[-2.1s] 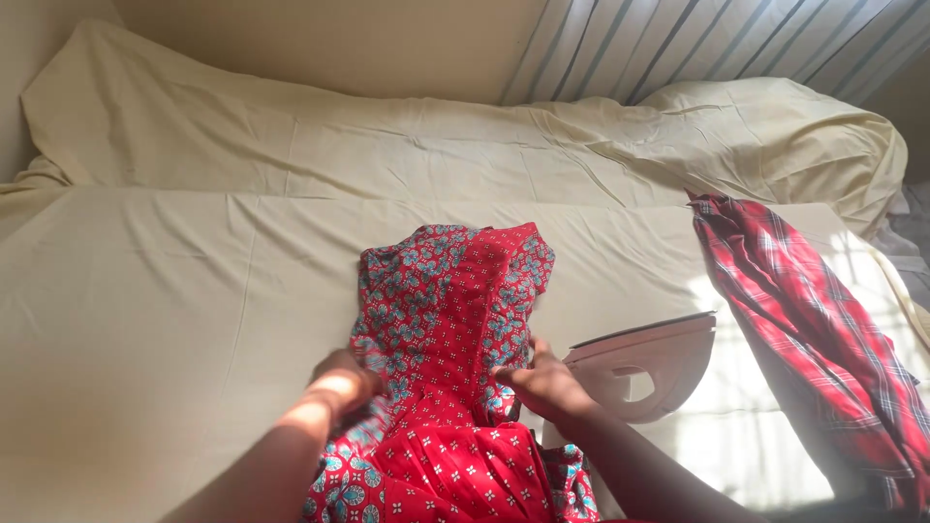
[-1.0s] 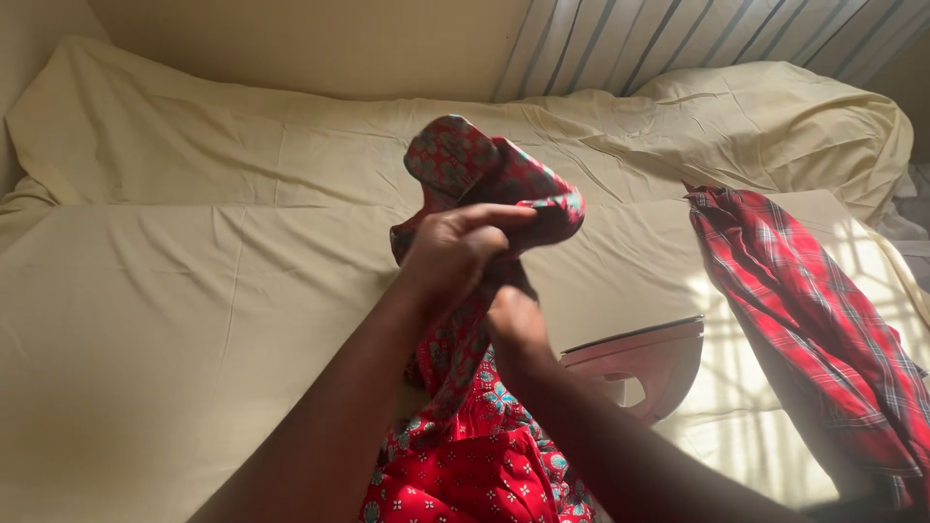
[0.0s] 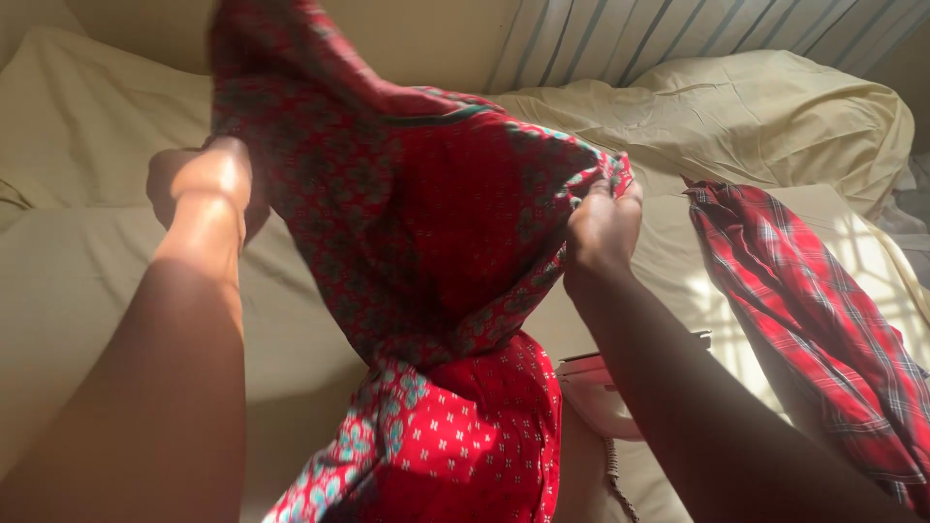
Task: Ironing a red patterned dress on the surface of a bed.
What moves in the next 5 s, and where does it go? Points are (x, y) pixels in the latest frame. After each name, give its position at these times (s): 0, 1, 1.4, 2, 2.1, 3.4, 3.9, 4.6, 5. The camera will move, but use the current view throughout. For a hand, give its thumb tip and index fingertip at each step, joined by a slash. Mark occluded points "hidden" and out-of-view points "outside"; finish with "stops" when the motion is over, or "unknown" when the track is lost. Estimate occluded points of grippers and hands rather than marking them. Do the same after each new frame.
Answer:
red patterned dress: (436, 291) (470, 340) (445, 342) (432, 344) (431, 346) (453, 386) (446, 385) (465, 405) (456, 413)
pink and white iron: (599, 392) (599, 392) (612, 380) (657, 338) (651, 327) (638, 307) stops
left hand: (277, 165)/(235, 141) (434, 390)/(422, 386) (460, 410)/(407, 417) (400, 424)/(396, 448) (397, 427)/(394, 453) (323, 490)/(300, 447) outside/(472, 429) (495, 480)/(490, 464) (348, 403)/(327, 391)
right hand: (589, 195)/(582, 190) (528, 415)/(501, 420) (589, 394)/(597, 403) (646, 345)/(644, 349) (642, 331)/(638, 333) (686, 415)/(680, 390) (558, 413)/(548, 363) (599, 487)/(600, 471) (525, 449)/(515, 400)

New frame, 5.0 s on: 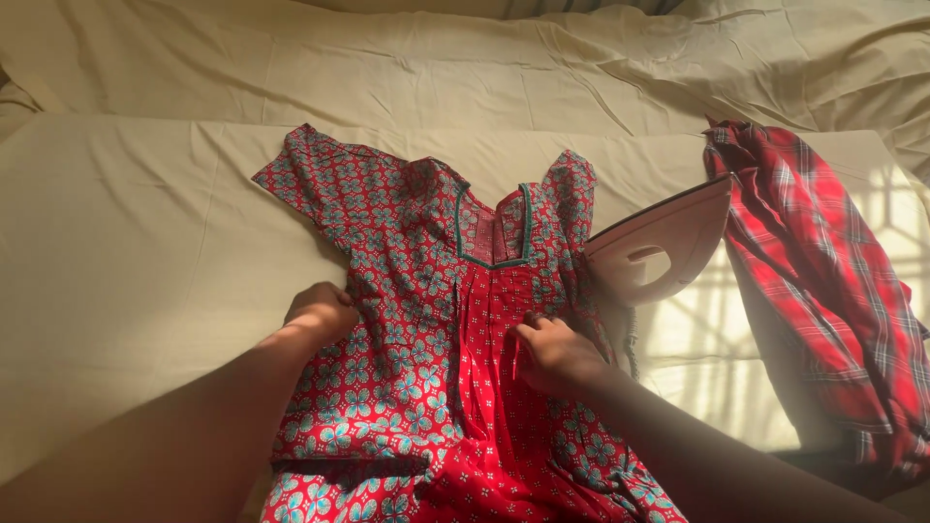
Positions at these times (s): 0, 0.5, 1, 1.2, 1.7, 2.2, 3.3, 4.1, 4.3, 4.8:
red patterned dress: (458, 334) (441, 359) (454, 360) (443, 356) (429, 355) (425, 347) (459, 338) (458, 332) (458, 332) (468, 336)
pink and white iron: (661, 244) (661, 244) (661, 244) (661, 244) (661, 244) (661, 244) (661, 244) (661, 244) (661, 244) (708, 224)
left hand: (356, 318)/(337, 306) (351, 376)/(340, 373) (368, 255)/(372, 249) (323, 230)/(318, 221) (287, 223)/(302, 226) (165, 224)/(172, 211) (232, 255)/(208, 257) (435, 330)/(413, 276) (454, 345)/(439, 296) (602, 339)/(603, 301)
right hand: (522, 371)/(516, 326) (506, 423)/(513, 395) (488, 518)/(482, 502) (500, 419)/(497, 408) (455, 342)/(435, 294) (451, 338)/(437, 298) (450, 214)/(460, 204) (600, 324)/(609, 317) (637, 315)/(654, 319) (706, 246)/(716, 236)

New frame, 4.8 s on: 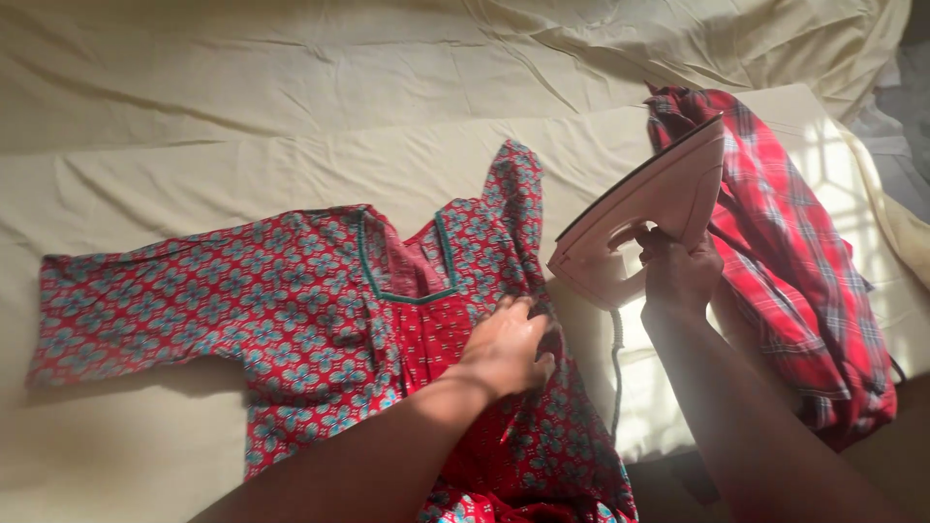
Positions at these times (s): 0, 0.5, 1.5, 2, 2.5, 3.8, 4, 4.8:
red patterned dress: (400, 356) (358, 364) (425, 364) (426, 358) (429, 334) (394, 336) (395, 334) (383, 325)
pink and white iron: (647, 218) (696, 190) (281, 331) (300, 323) (240, 265) (231, 258) (235, 254) (208, 254)
left hand: (543, 346)/(542, 300) (521, 322)/(533, 297) (184, 339)/(194, 338) (111, 333)/(89, 352) (118, 248)/(113, 267) (90, 248)/(89, 258) (82, 259)/(85, 258) (74, 264)/(74, 258)
right hand: (645, 231)/(655, 219) (706, 198)/(709, 186) (227, 298)/(291, 294) (268, 288)/(308, 283) (223, 234)/(275, 253) (213, 241)/(267, 243) (226, 236)/(276, 236) (190, 237)/(246, 236)

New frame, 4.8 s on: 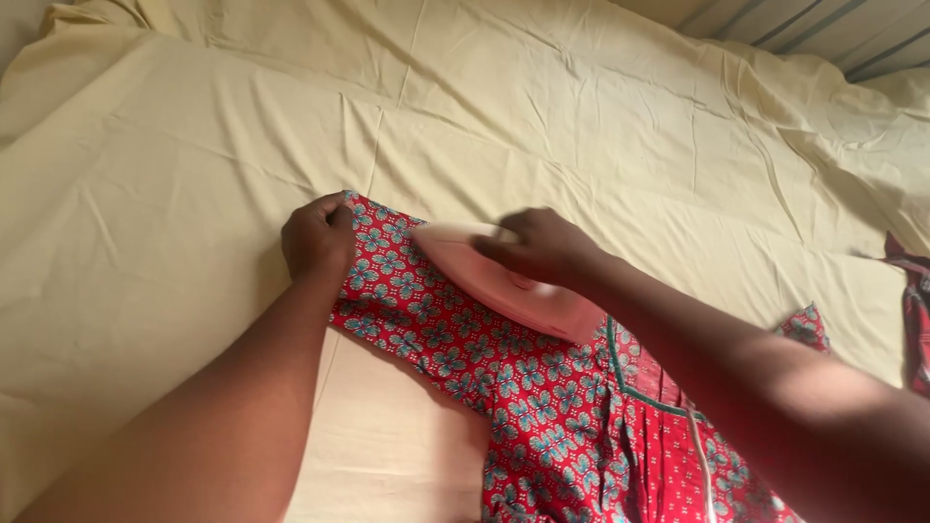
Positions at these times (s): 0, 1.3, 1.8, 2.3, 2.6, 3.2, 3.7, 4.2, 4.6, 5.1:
red patterned dress: (567, 392) (550, 398) (558, 406) (543, 394) (554, 402) (563, 407) (562, 420) (565, 451) (568, 427) (570, 415)
pink and white iron: (509, 283) (469, 280) (522, 295) (439, 268) (467, 278) (475, 289) (570, 318) (550, 349) (523, 321) (502, 301)
left hand: (345, 205)/(340, 196) (346, 209)/(342, 209) (333, 210)/(335, 204) (331, 209)/(334, 204) (331, 211)/(334, 203) (334, 209)/(338, 203) (333, 207)/(335, 201) (447, 223)/(439, 215) (427, 224)/(426, 223) (347, 259)/(330, 277)
right hand: (476, 245)/(505, 257) (432, 235)/(462, 245) (478, 251)/(505, 262) (397, 224)/(428, 232) (426, 235)/(454, 241) (443, 237)/(468, 259) (556, 247)/(573, 288) (535, 291)/(553, 324) (501, 270)/(522, 298) (475, 251)/(497, 266)

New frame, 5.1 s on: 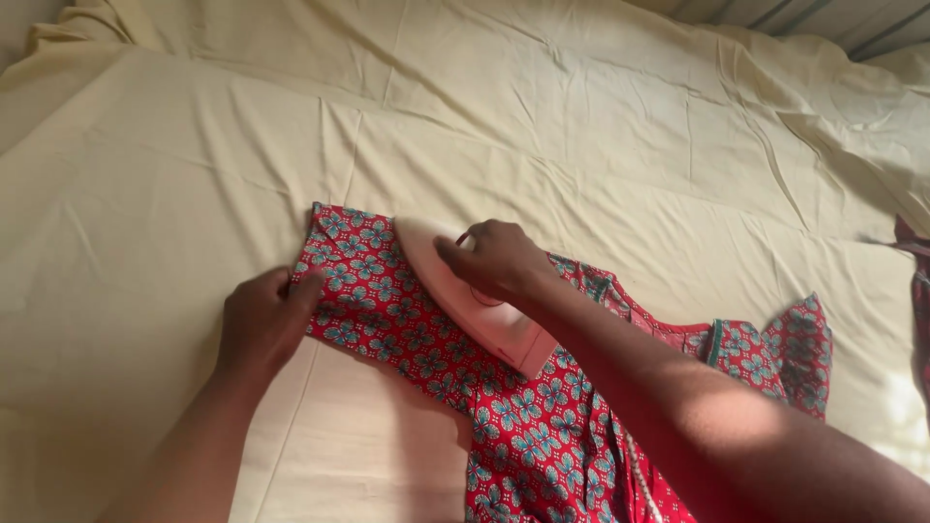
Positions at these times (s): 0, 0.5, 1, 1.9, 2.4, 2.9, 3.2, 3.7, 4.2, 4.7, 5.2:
red patterned dress: (552, 407) (536, 399) (522, 391) (541, 395) (547, 407) (537, 407) (539, 416) (538, 415) (528, 422) (529, 418) (529, 433)
pink and white iron: (474, 298) (436, 307) (381, 291) (485, 324) (483, 358) (419, 357) (473, 358) (481, 374) (393, 365) (442, 360) (452, 369)
left hand: (314, 268)/(301, 287) (276, 288)/(268, 307) (280, 291)/(271, 317) (282, 284)/(267, 306) (287, 270)/(268, 296) (284, 263)/(266, 281) (290, 269)/(267, 294) (282, 274)/(271, 285) (271, 272)/(261, 279) (273, 276)/(263, 283) (301, 239)/(293, 248)
right hand: (440, 249)/(468, 263) (394, 274)/(430, 285) (335, 250)/(379, 263) (444, 313)/(480, 311) (455, 356)/(484, 342) (377, 348)/(414, 339) (436, 339)/(474, 339) (455, 386)/(488, 367) (352, 344)/(399, 350) (396, 338)/(447, 340) (411, 344)/(446, 349)

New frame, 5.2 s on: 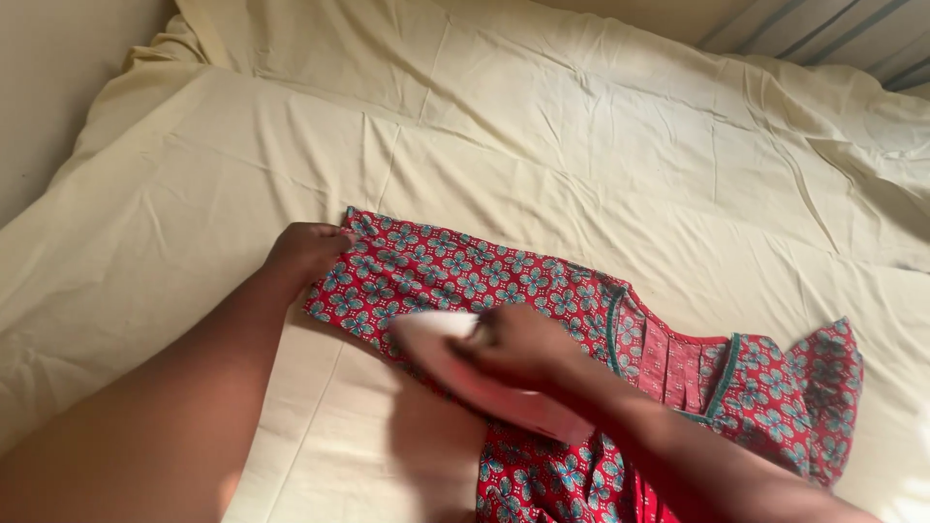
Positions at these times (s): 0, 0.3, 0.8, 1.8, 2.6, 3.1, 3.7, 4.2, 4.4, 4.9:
red patterned dress: (559, 450) (557, 444) (510, 433) (546, 402) (558, 414) (591, 376) (605, 388) (557, 394) (555, 392) (584, 441)
pink and white iron: (491, 375) (509, 364) (522, 371) (644, 435) (628, 417) (584, 419) (558, 409) (694, 490) (824, 512) outside
left hand: (357, 243)/(348, 251) (348, 229)/(348, 225) (347, 222)/(350, 215) (580, 256)/(566, 251) (470, 360)/(449, 370) (457, 267)/(442, 265) (449, 267)/(444, 265) (472, 331)/(463, 348) (412, 318)/(412, 339) outside/(706, 493)
right hand: (454, 347)/(486, 355) (477, 320)/(509, 343) (488, 317)/(514, 349) (656, 349)/(651, 397) (615, 349)/(630, 392) (557, 367)/(574, 372) (528, 356)/(549, 392) (678, 420)/(682, 452) (844, 442)/(821, 477) outside

